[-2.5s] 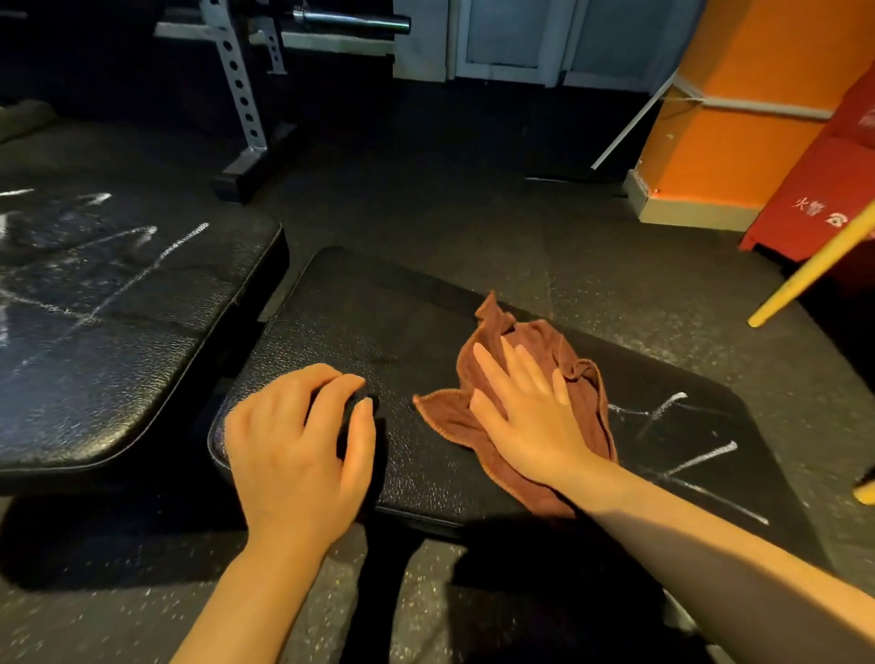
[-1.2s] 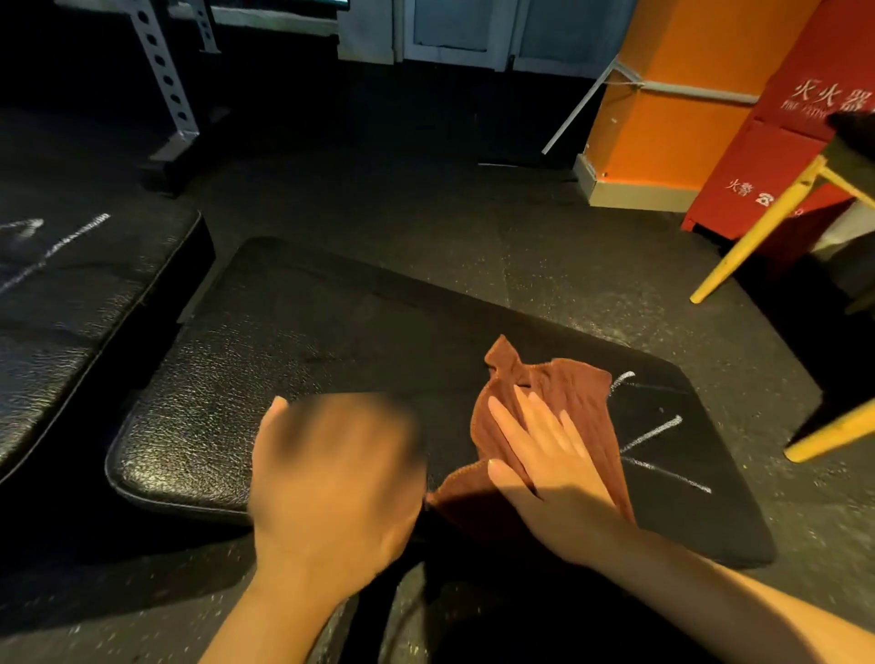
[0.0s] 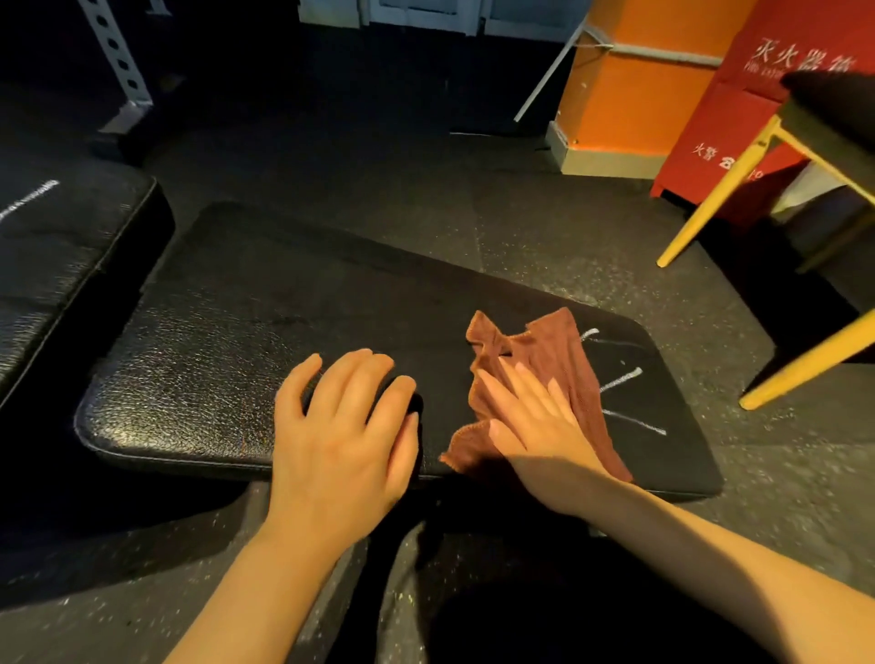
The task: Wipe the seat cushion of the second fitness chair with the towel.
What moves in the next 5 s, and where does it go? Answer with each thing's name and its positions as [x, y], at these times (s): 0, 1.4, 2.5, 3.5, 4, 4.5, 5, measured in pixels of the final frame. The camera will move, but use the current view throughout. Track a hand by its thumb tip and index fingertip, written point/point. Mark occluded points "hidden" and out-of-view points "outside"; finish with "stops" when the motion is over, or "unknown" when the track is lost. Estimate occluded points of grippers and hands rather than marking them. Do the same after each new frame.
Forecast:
brown towel: [533, 397] [610, 409] [642, 411] [643, 378] [647, 421] [622, 345] [621, 410]
left hand: [402, 404]/[396, 381] [517, 420]/[495, 384] [513, 433]/[499, 400] [522, 439]/[517, 398] [524, 419]/[509, 391] [523, 415]/[507, 388] [522, 409]/[509, 380]
right hand: [496, 427]/[481, 372] [575, 418]/[567, 370] [609, 435]/[593, 394] [641, 386]/[644, 364] [569, 436]/[556, 380] [592, 314]/[600, 300] [555, 410]/[539, 358]

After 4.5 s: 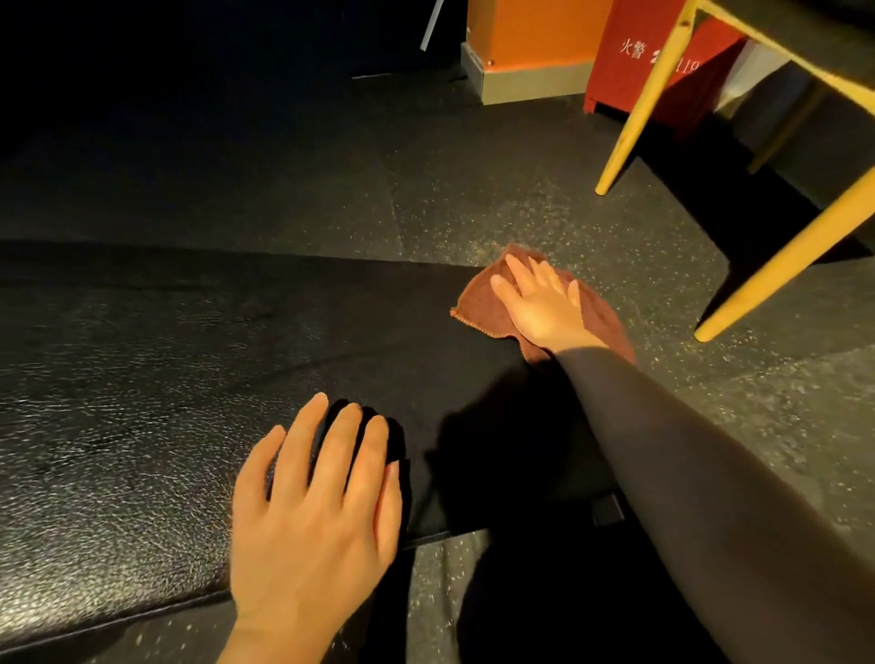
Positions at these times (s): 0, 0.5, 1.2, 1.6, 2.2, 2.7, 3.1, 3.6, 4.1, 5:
brown towel: [541, 308] [519, 413] [574, 371] [528, 440] [520, 328] [388, 449] [365, 445] [52, 492] [81, 322] outside
left hand: [380, 457]/[362, 419] [367, 456]/[355, 414] [393, 466]/[369, 417] [341, 486]/[315, 436] [212, 490]/[153, 423] [160, 505]/[145, 425] outside outside outside outside
right hand: [498, 279]/[512, 257] [425, 439]/[419, 359] [550, 359]/[565, 325] [408, 519]/[383, 445] [480, 294]/[494, 270] [234, 531]/[222, 429] [228, 486]/[267, 352] outside outside outside

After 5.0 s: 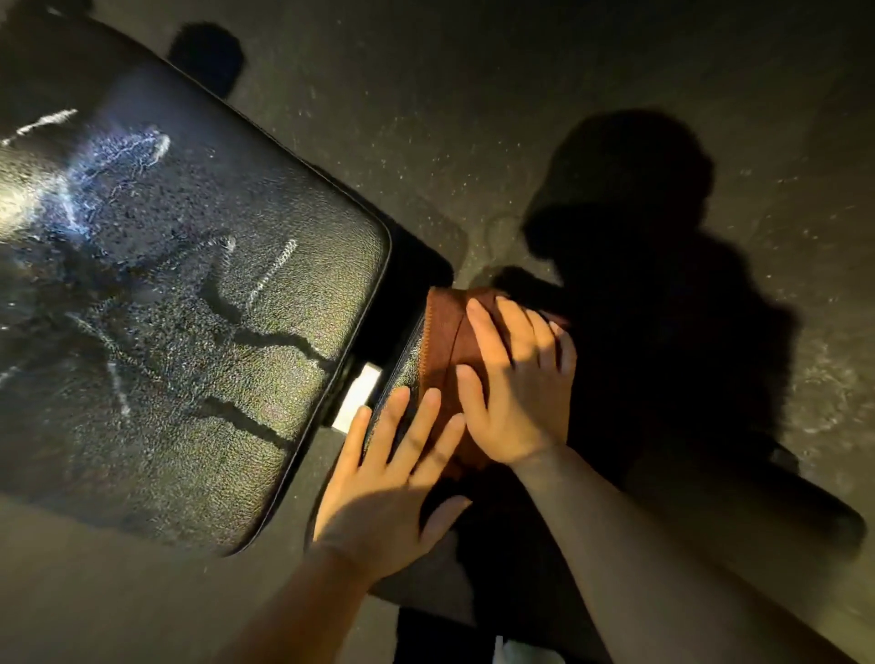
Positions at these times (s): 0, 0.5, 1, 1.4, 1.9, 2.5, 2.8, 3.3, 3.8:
brown towel: [485, 372] [492, 375] [527, 396] [519, 399] [553, 399] [644, 434] [637, 443] [708, 478] [714, 480]
left hand: [457, 486]/[450, 406] [452, 488]/[455, 411] [456, 479]/[458, 409] [459, 476]/[451, 410] [481, 461]/[471, 397] [518, 425]/[500, 357] [518, 419]/[498, 356] [611, 437]/[610, 376] [633, 440]/[604, 376]
right hand: [463, 360]/[481, 298] [458, 350]/[472, 295] [505, 354]/[529, 328] [473, 344]/[499, 309] [517, 395]/[516, 327] [566, 396]/[581, 332] [590, 407]/[603, 353] [706, 458]/[720, 420] [684, 456]/[688, 405]

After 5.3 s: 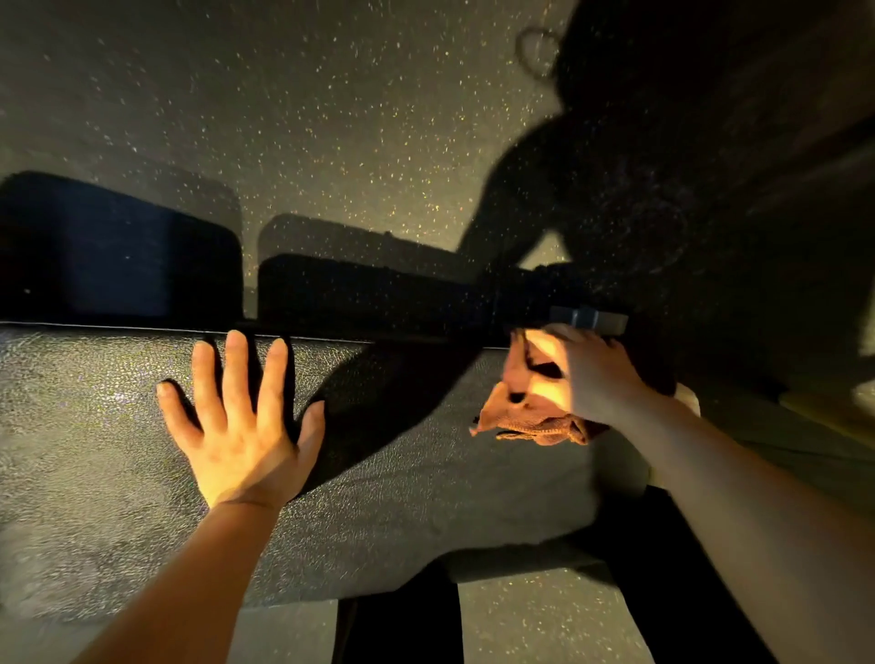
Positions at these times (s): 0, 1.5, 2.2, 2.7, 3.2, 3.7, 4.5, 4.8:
brown towel: [544, 390] [554, 420] [554, 425] [563, 477] [573, 479] [475, 495] [243, 436] [275, 459]
left hand: [311, 392]/[267, 333] [309, 393]/[266, 334] [309, 393]/[268, 337] [308, 392]/[268, 337] [312, 396]/[273, 334] [310, 396]/[280, 337] [72, 490]/[32, 433] [61, 489]/[19, 434]
right hand: [510, 371]/[517, 326] [442, 541]/[453, 454] [573, 377]/[619, 369] [538, 459]/[580, 462] [581, 399]/[627, 382] [379, 477]/[405, 442] [105, 398]/[130, 329] [231, 472]/[253, 401]

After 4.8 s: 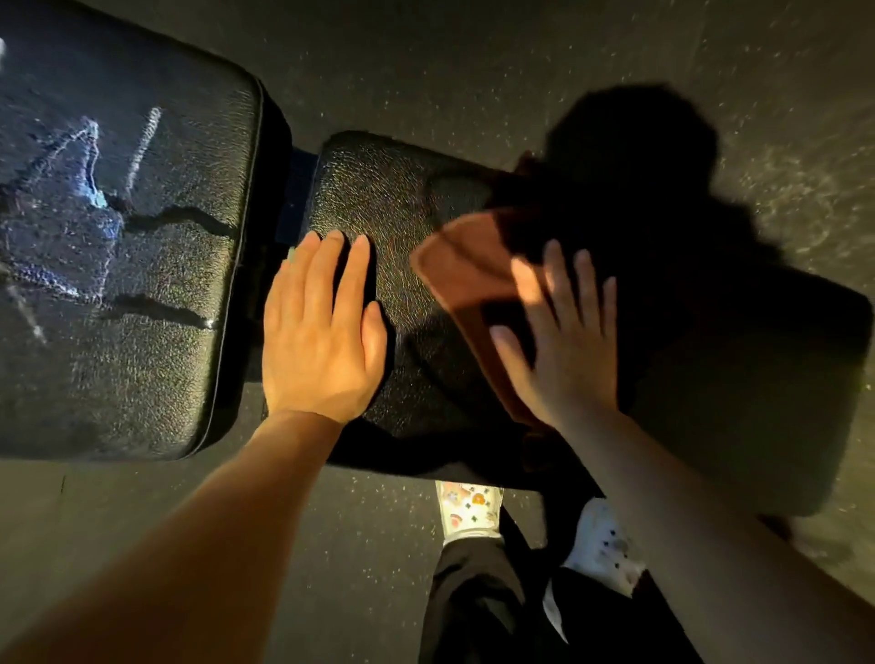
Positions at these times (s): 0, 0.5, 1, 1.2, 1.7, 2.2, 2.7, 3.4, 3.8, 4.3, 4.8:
brown towel: [540, 315] [493, 400] [421, 283] [414, 288] [144, 295] [157, 349] [193, 297] [172, 285] [194, 303] [201, 325] [215, 301]
left hand: [364, 299]/[345, 236] [300, 382]/[299, 339] [172, 471]/[133, 422] [219, 465]/[171, 410] [169, 483]/[153, 481] [76, 461]/[45, 414] [120, 383]/[99, 314] [117, 399]/[133, 336] [137, 405]/[146, 341] [135, 404]/[135, 337] [208, 402]/[188, 337]
right hand: [496, 323]/[519, 261] [365, 440]/[360, 383] [323, 209]/[331, 147] [308, 241]/[337, 216] [107, 152]/[136, 186] [129, 303]/[190, 228] [180, 160]/[248, 132] [154, 162]/[239, 110] [178, 163]/[243, 108] [149, 233]/[200, 160] [163, 170]/[211, 97]

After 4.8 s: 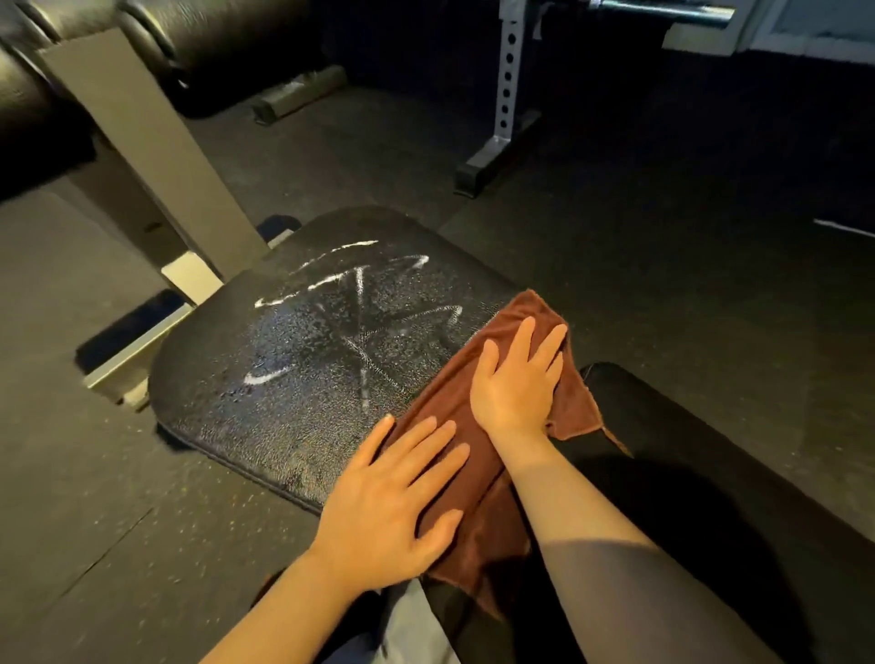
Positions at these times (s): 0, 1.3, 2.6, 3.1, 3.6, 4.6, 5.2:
brown towel: [485, 431] [448, 459] [459, 462] [416, 492] [343, 472] [271, 427] [261, 475]
left hand: [456, 509]/[463, 449] [407, 558]/[413, 499] [410, 545]/[414, 483] [330, 548]/[333, 492] [203, 632]/[218, 589] [148, 622]/[177, 580] [252, 471]/[194, 460]
right hand: [491, 341]/[535, 316] [451, 408]/[499, 376] [457, 402]/[489, 358] [437, 565]/[370, 479] [252, 478]/[248, 402] [212, 454]/[177, 391] [307, 463]/[299, 422]

